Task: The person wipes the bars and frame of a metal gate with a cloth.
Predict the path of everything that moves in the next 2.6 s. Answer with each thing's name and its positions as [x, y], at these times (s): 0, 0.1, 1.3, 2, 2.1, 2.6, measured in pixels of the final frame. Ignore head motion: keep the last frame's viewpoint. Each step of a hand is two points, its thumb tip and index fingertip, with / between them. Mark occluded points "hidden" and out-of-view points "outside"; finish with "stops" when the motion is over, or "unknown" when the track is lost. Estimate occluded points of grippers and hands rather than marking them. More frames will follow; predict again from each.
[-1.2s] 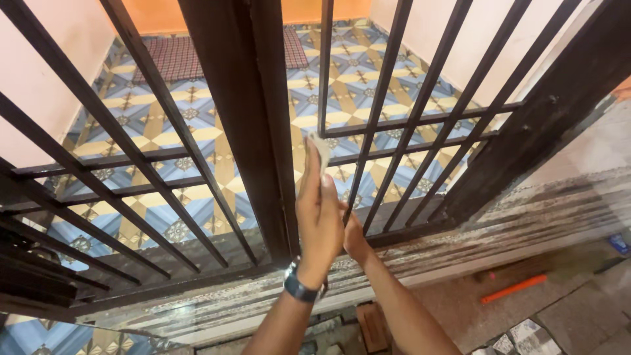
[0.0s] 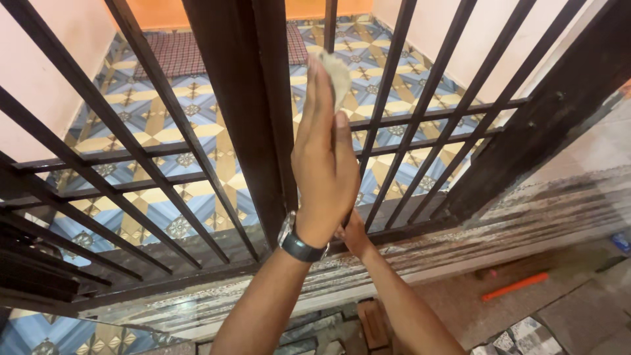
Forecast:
small off-white cloth: [335, 77] [336, 75] [312, 242] [313, 269] [327, 253] [315, 242]
left hand: [338, 113]/[319, 69] [337, 118]/[320, 72] [315, 250]/[308, 230] [300, 275]/[296, 272] [290, 284]/[288, 281] [256, 269]/[232, 257]
right hand: [343, 208]/[334, 213] [335, 219]/[331, 211] [347, 194]/[333, 216] [315, 278]/[310, 274] [330, 267]/[331, 257] [317, 261]/[310, 235]

